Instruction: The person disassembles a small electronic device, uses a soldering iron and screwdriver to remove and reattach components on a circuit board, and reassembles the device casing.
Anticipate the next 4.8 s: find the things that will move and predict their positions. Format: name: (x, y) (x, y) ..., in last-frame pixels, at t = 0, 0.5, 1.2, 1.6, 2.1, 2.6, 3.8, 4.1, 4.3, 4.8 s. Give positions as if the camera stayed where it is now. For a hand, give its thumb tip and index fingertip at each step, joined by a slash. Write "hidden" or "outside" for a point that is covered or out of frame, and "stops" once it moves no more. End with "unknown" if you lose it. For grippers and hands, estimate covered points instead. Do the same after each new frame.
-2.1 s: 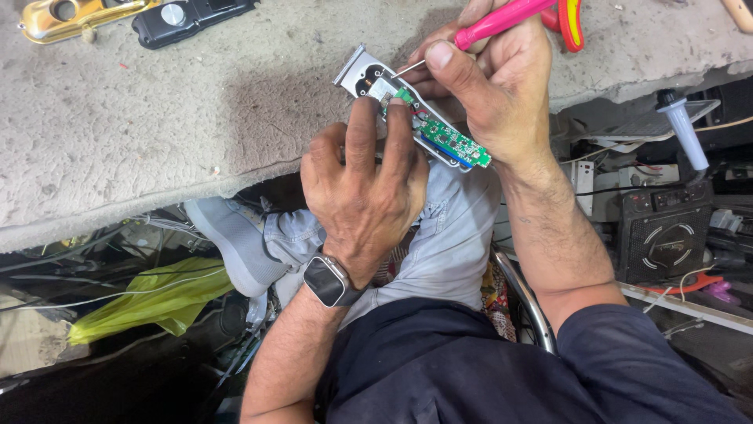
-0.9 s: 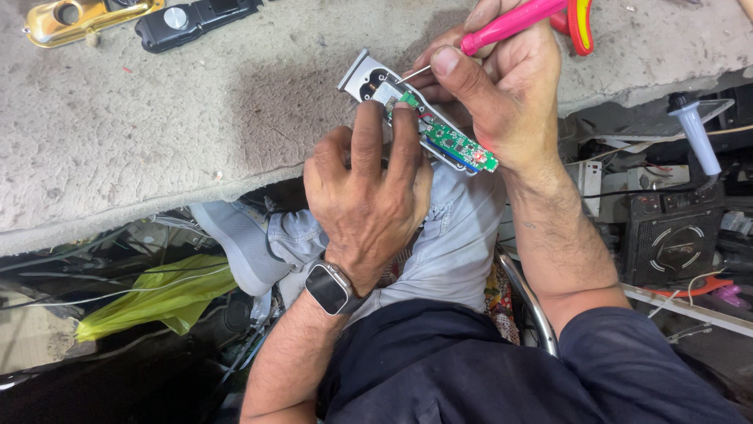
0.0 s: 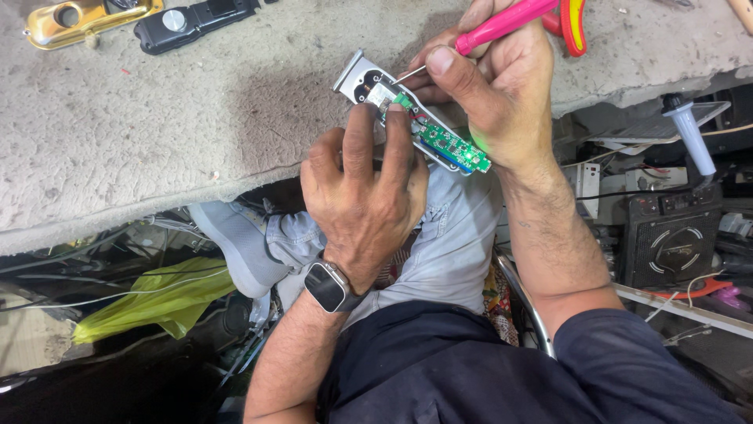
right hand: (438, 51)/(463, 45) (441, 54)/(463, 43) (441, 53)/(462, 45) (442, 55)/(466, 42) (437, 54)/(464, 48) (439, 52)/(462, 44) (445, 47)/(477, 27) (445, 44)/(479, 23) (441, 51)/(454, 40) (442, 50)/(452, 41)

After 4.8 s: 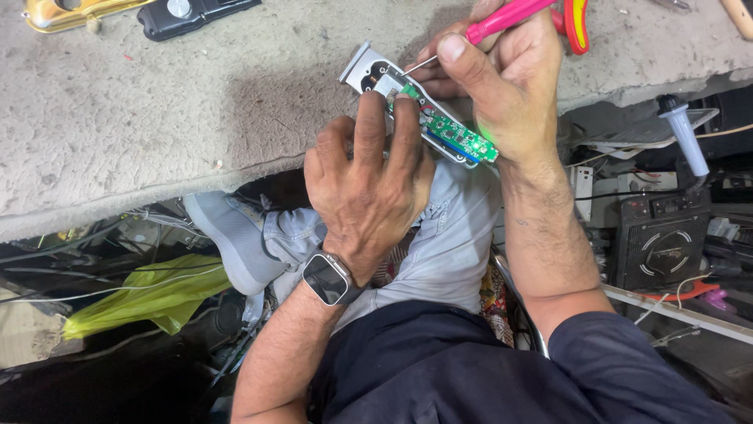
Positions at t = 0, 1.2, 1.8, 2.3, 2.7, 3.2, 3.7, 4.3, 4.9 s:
silver hair trimmer body: (406, 105) (407, 103) (398, 111) (371, 104) (319, 81) (315, 81) (309, 83) stops
pink screwdriver: (489, 26) (494, 20) (496, 19) (498, 37) (504, 18) outside (440, 15) (436, 22) (445, 66)
green circuit board with wires: (456, 134) (456, 133) (414, 151) (356, 134) (279, 94) (286, 100) (282, 106) stops
left hand: (409, 143)/(403, 103) (412, 141)/(407, 91) (406, 159)/(366, 82) (371, 147)/(290, 82) (313, 127)/(209, 7) (331, 117)/outside (325, 110)/(235, 5) (325, 112)/(222, 6) (320, 119)/(258, 41)
right hand: (451, 42)/(459, 34) (453, 35)/(484, 16) (452, 34)/(488, 9) (454, 46)/(490, 29) (462, 32)/(506, 7) outside (404, 29)/outside (402, 23)/outside (411, 82)/(427, 64)

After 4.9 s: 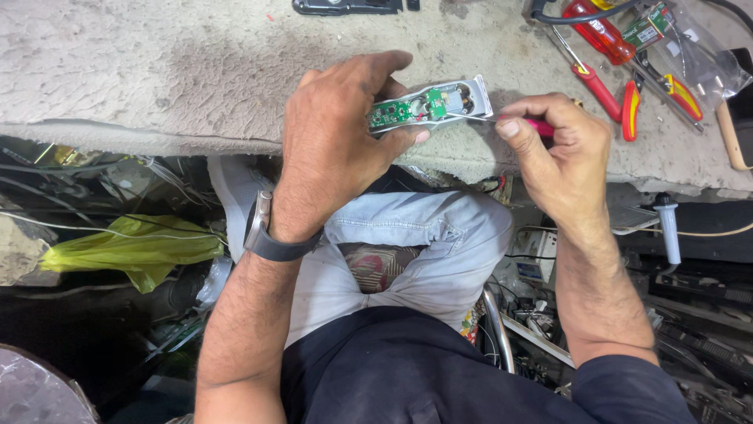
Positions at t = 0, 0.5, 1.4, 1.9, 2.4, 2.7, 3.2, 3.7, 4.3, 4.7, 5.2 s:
silver hair trimmer body: (424, 107) (426, 109) (432, 114) (432, 113) (431, 115) (431, 115) (445, 108) (445, 109) (434, 93) stops
pink screwdriver: (529, 125) (524, 123) (508, 130) (503, 124) (497, 126) (493, 141) (525, 142) (536, 108) hidden hidden hidden
green circuit board with wires: (393, 113) (399, 115) (400, 124) (399, 125) (402, 126) (395, 129) (426, 113) (410, 129) (410, 92) (402, 94) (398, 98)
left hand: (421, 136)/(406, 58) (419, 141)/(419, 69) (415, 144)/(426, 77) (417, 145)/(426, 77) (414, 146)/(428, 77) (415, 145)/(428, 69) (438, 149)/(447, 75) (429, 145)/(422, 101) (395, 111)/(421, 25) (392, 109)/(406, 39) (396, 122)/(400, 65)
right hand: (497, 128)/(513, 118) (505, 134)/(521, 110) (487, 137)/(498, 119) (482, 130)/(500, 115) (478, 132)/(492, 114) (474, 143)/(498, 121) (508, 140)/(528, 123) (477, 141)/(503, 62) (443, 124)/(447, 64) (454, 127)/(462, 73) (452, 124)/(462, 76)

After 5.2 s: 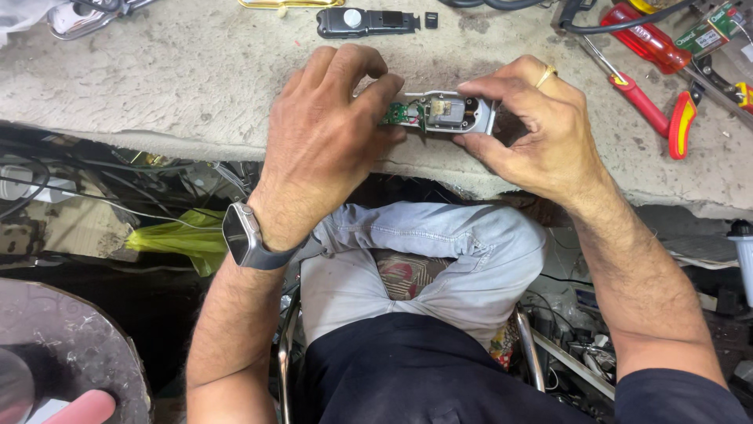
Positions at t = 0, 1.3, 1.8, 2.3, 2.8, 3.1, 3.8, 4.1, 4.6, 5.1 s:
silver hair trimmer body: (438, 113) (438, 112) (449, 113) (456, 103) (446, 104) (449, 108) (443, 96) stops
left hand: (399, 137)/(397, 83) (450, 139)/(400, 91) (421, 129)/(409, 103) (427, 114)/(420, 92) (420, 112)/(410, 98) (419, 110)/(407, 102) (420, 102)/(409, 91) (423, 120)/(406, 102) (405, 107)/(399, 97) (408, 118)/(398, 98)
right hand: (462, 139)/(467, 91) (467, 132)/(475, 99) (468, 129)/(478, 94) (465, 132)/(461, 80) (453, 141)/(454, 82) (447, 143)/(452, 81) (448, 131)/(458, 76) (448, 133)/(456, 76) (449, 127)/(455, 71) (448, 118)/(442, 67)

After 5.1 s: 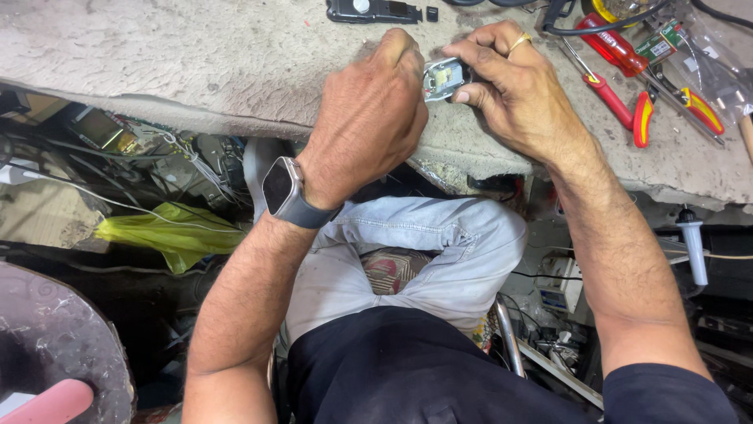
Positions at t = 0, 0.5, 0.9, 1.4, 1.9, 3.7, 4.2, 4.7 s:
silver hair trimmer body: (442, 79) (444, 74) (442, 70) (445, 79) (446, 78) (423, 83) stops
light blue soldering iron: (693, 247) (693, 247) (693, 247) (707, 273) (602, 187) hidden hidden (733, 316)
green circuit board with wires: hidden hidden hidden hidden hidden (308, 38) (291, 62) (291, 62)
left hand: (416, 96)/(408, 77) (417, 101)/(408, 84) (418, 101)/(410, 89) (416, 117)/(413, 105) (421, 124)/(417, 108) (314, 50)/(301, 39) outside (428, 136)/(399, 57)
right hand: (449, 103)/(446, 53) (473, 111)/(508, 40) (723, 266)/(672, 237) (743, 361)/(724, 359) (582, 184)/(593, 168) unknown

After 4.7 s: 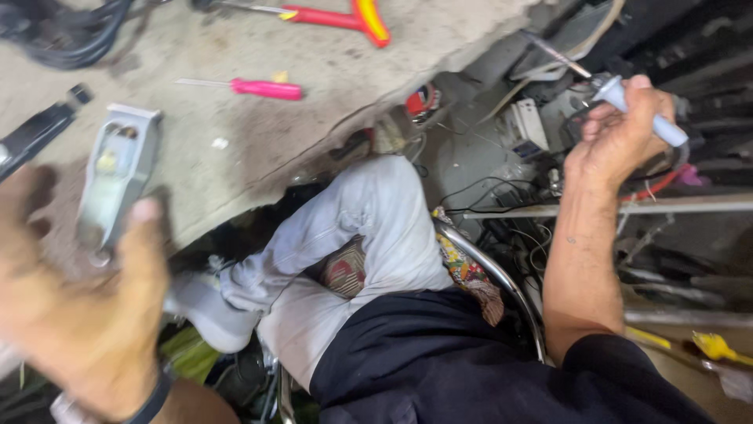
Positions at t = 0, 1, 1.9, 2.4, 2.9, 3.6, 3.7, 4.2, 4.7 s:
silver hair trimmer body: (115, 177) (143, 149) (152, 146) (149, 136) (142, 137) (132, 138) (130, 135) (126, 129) (115, 125)
pink screwdriver: (249, 87) (240, 68) (172, 156) (162, 150) (161, 169) (159, 151) (154, 155) (154, 162) hidden
light blue soldering iron: (618, 94) (498, 89) hidden hidden hidden hidden hidden hidden hidden
left hand: (166, 216)/(30, 193) (183, 173)/(110, 145) (192, 175)/(115, 137) (190, 168)/(100, 136) (194, 177)/(96, 141) (162, 160)/(134, 174) (163, 160)/(133, 173) (187, 168)/(75, 138) (166, 167)/(72, 141)
right hand: (651, 78)/(635, 94) (253, 78)/(259, 58) (197, 162)/(181, 147) (191, 155)/(181, 134) (194, 180)/(178, 154) (203, 171)/(173, 146) (193, 168)/(160, 141) (169, 172)/(157, 155) (162, 181)/(162, 152)

